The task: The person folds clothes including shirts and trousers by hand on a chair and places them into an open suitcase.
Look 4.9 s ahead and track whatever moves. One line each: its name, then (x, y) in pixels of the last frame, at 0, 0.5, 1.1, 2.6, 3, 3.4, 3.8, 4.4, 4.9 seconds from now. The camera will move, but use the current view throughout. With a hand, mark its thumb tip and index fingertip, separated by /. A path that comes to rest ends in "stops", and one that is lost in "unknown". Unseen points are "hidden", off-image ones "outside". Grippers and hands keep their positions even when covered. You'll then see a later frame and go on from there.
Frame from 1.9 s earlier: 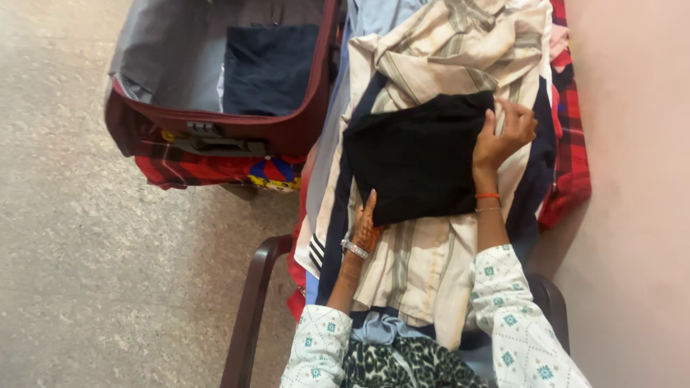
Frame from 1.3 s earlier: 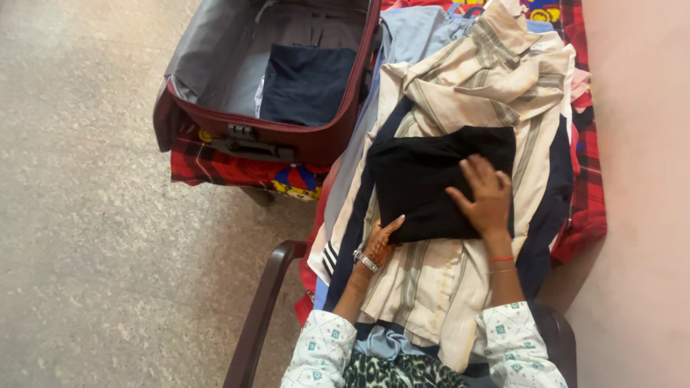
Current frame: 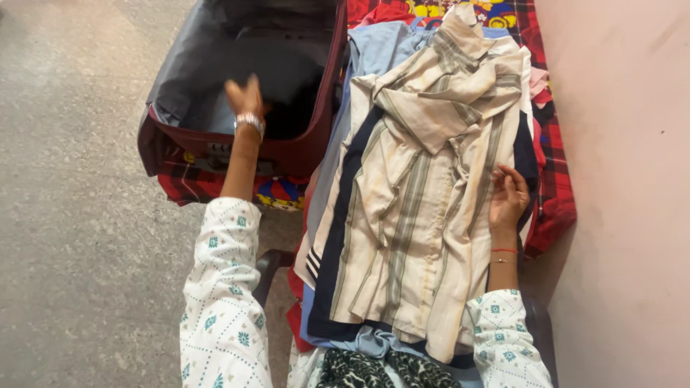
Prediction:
folded black garment: (275, 84) (267, 96) (272, 90) (258, 99) stops
cream striped button-up shirt: (427, 189) (427, 189) (427, 189) (427, 189) (422, 180) (427, 178) (427, 179) (435, 170) (425, 160)
left hand: (254, 72)/(240, 78) (248, 142)/(278, 137) (287, 93)/(263, 77) (382, 219)/(362, 194) (382, 224)/(364, 198) (381, 224)/(366, 198) (380, 225)/(365, 198) (379, 224)/(362, 198) (374, 223)/(353, 198)
right hand: (510, 174)/(510, 165) (508, 173)/(509, 165) (484, 179)/(483, 172) (466, 182)/(470, 178) (452, 196)/(464, 183) (512, 189)/(518, 187) (455, 153)/(463, 145) (489, 133)/(505, 127) (392, 76)/(395, 66)

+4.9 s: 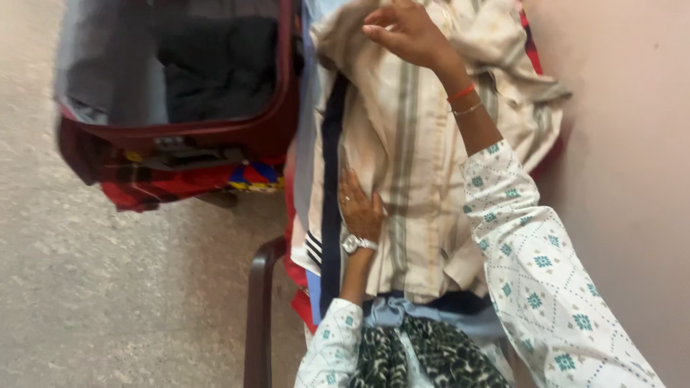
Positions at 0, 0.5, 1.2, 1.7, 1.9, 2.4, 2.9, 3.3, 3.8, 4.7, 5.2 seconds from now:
cream striped button-up shirt: (426, 116) (427, 117) (438, 142) stops
left hand: (377, 191)/(351, 169) (279, 178)/(268, 173) (432, 226)/(428, 220) (407, 231)/(409, 227) (392, 222)/(394, 217) (360, 218)/(361, 214) (396, 223)/(394, 215) (406, 230)/(403, 224) (423, 227)/(422, 221) stops
right hand: (375, 25)/(377, 12) (455, 227)/(455, 215) (429, 243)/(435, 238) (413, 254)/(409, 246) (432, 240)/(428, 232) (416, 227)/(434, 220) (413, 227)/(426, 225) (439, 233)/(436, 231) (449, 234)/(450, 227) (431, 226)/(435, 217) (431, 230)/(439, 226)

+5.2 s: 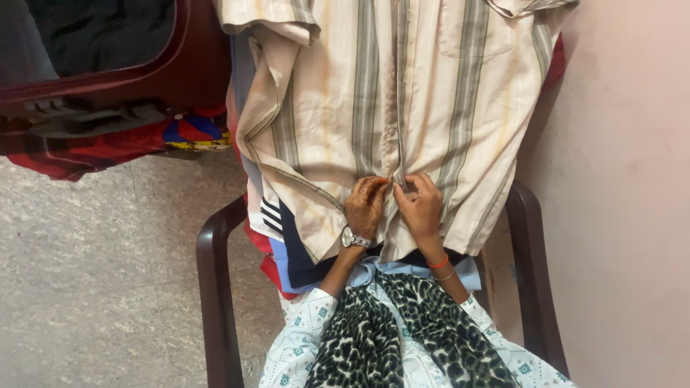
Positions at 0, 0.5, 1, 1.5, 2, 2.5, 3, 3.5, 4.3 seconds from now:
left hand: (385, 185)/(385, 180) (387, 184)/(386, 178) (385, 181)/(384, 176) (388, 181)/(382, 176) (379, 177)/(374, 172) (379, 176)/(362, 172) (375, 175)/(365, 174) (378, 174)/(367, 160) (386, 180)/(383, 172)
right hand: (397, 184)/(405, 178) (395, 185)/(400, 177) (399, 183)/(392, 181) (391, 186)/(391, 180) (387, 186)/(390, 181) (385, 188)/(389, 183) (383, 188)/(383, 181) (389, 180)/(386, 180) (389, 158)/(397, 152)

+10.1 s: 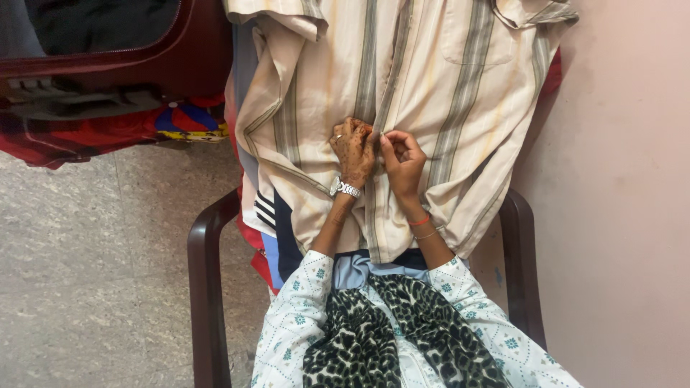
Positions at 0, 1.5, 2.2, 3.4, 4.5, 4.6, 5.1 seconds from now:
cream striped button-up shirt: (394, 78) (391, 87) (390, 124) stops
left hand: (376, 133)/(372, 131) (216, 167)/(213, 173) (379, 164)/(376, 156) (371, 149)/(370, 142) stops
right hand: (384, 138)/(386, 137) (528, 180)/(531, 171) (396, 161)/(396, 151) (387, 149)/(390, 139) (385, 150)/(383, 142) (384, 150)/(383, 141) (390, 148)/(383, 146)

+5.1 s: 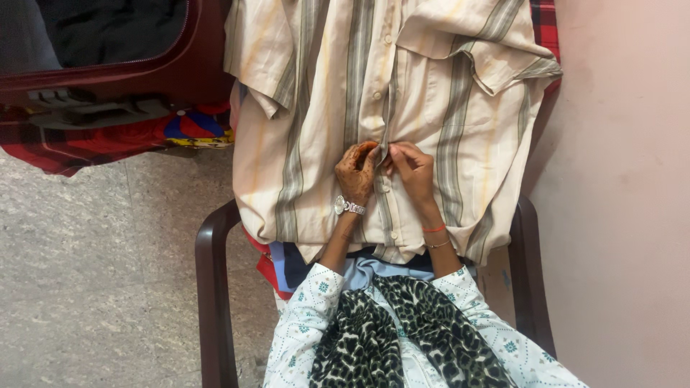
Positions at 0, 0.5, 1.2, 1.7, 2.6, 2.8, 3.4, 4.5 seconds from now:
left hand: (375, 148)/(374, 143) (382, 146)/(375, 143) (377, 144)/(359, 137) (374, 146)/(355, 142) (375, 145)/(362, 144) (375, 147)/(363, 142) (374, 145)/(369, 139) (379, 96)/(374, 89)
right hand: (392, 149)/(385, 148) (385, 152)/(387, 148) (381, 153)/(384, 150) (380, 156)/(382, 152) (385, 152)/(384, 148) (384, 153)/(386, 149) (374, 99)/(391, 87) (398, 92)/(399, 90)

